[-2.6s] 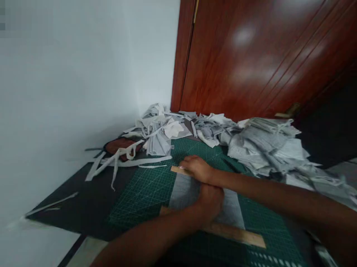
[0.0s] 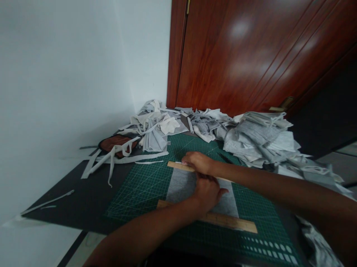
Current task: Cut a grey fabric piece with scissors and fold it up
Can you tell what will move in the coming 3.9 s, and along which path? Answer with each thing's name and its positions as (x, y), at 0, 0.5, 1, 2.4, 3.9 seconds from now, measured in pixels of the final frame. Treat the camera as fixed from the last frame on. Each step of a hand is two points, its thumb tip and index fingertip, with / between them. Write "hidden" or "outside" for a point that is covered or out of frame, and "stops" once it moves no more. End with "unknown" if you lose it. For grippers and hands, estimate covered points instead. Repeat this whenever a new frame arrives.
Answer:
right hand: (186, 163)/(186, 167) (200, 169)/(201, 171) (208, 169)/(208, 172) unknown

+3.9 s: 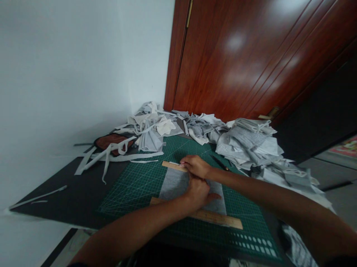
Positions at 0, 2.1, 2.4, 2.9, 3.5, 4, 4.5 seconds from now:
grey fabric piece: (182, 187) (182, 187) (182, 187) (182, 187) (194, 190) (187, 183) (179, 184)
wooden ruler: (186, 169) (186, 169) (186, 169) (191, 170) (193, 161) stops
wooden ruler: (197, 214) (197, 214) (197, 214) (197, 214) (197, 214) (200, 210) (217, 217)
pink tailor's chalk: (182, 165) (227, 177) (236, 180) (253, 186) stops
left hand: (219, 195)/(203, 180) (219, 195)/(204, 174) (217, 195)/(205, 174) (214, 202)/(212, 187) (209, 188)/(207, 173) (194, 173)/(186, 165) (174, 174)/(172, 163)
right hand: (182, 164)/(181, 168) (230, 174)/(226, 179) (234, 182)/(229, 177) (221, 173)/(219, 173) (218, 182)/(214, 177) (224, 213)/(218, 195) (222, 206)/(221, 206)

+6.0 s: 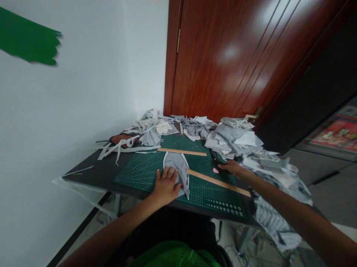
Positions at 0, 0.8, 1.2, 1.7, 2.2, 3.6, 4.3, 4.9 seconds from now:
grey fabric piece: (177, 168) (191, 176) (186, 182) (195, 179) (195, 180) (199, 179) stops
black scissors: (220, 164) (206, 208) (199, 216) (219, 211) (209, 214) (220, 248) (204, 249) (205, 253)
left hand: (180, 184)/(178, 172) (183, 191)/(188, 181) (170, 202)/(176, 196) (185, 203)/(189, 192) (177, 211)/(182, 204) (184, 212)/(187, 203) stops
right hand: (216, 165)/(221, 167) (211, 211)/(210, 225) (214, 227)/(200, 225) (221, 215)/(219, 206) (215, 226)/(210, 221) outside outside/(205, 265) outside

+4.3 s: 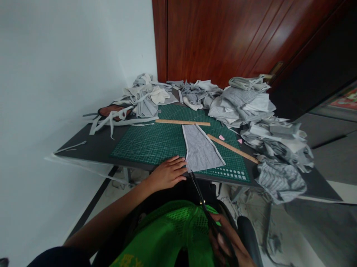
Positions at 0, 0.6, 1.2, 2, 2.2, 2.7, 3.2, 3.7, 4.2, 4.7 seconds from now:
black scissors: (207, 211) (208, 213) (207, 210) (203, 204) (199, 201) stops
right hand: (219, 234)/(207, 218) (222, 237)/(209, 222) (218, 229)/(207, 218) (210, 221)/(201, 212) (204, 216)/(196, 207) (202, 216)/(195, 208) (203, 216)/(196, 208) (203, 217)/(197, 208) (203, 218)/(197, 207) (201, 220)/(196, 207)

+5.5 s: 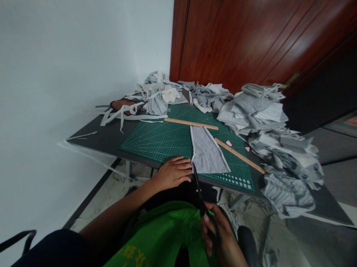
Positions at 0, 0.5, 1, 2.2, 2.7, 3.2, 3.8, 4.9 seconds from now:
black scissors: (201, 200) (201, 196) (202, 199) (204, 201) (202, 193) stops
left hand: (191, 181)/(193, 173) (191, 181)/(193, 174) (199, 167)/(199, 156) (184, 177)/(191, 164) stops
right hand: (206, 213)/(201, 208) (206, 210)/(201, 203) (209, 214)/(202, 206) (209, 215)/(203, 208) (206, 204)/(201, 201) (202, 202)/(198, 199) (202, 205)/(198, 200) (204, 200)/(201, 200)

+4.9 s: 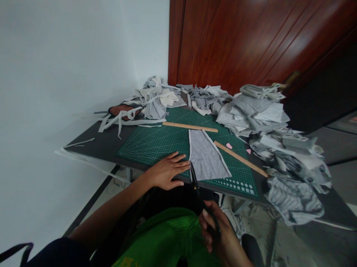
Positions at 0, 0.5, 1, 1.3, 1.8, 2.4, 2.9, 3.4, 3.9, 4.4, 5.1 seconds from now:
black scissors: (200, 199) (199, 198) (199, 200) (200, 198) (201, 197) (198, 191) (199, 194) (199, 194) (199, 195) (199, 195) (199, 189)
left hand: (183, 185)/(192, 169) (183, 184)/(191, 169) (191, 162)/(190, 160) (189, 172)/(195, 162) (184, 179)/(189, 163) (184, 183)/(189, 163) stops
right hand: (205, 209)/(201, 208) (201, 208)/(198, 205) (203, 210)/(199, 206) (205, 210)/(201, 208) (207, 209)/(203, 208) (201, 201)/(199, 201) (201, 205)/(199, 204) (202, 207)/(198, 204) (202, 207)/(198, 204) (204, 204)/(200, 204) (205, 197)/(201, 197)

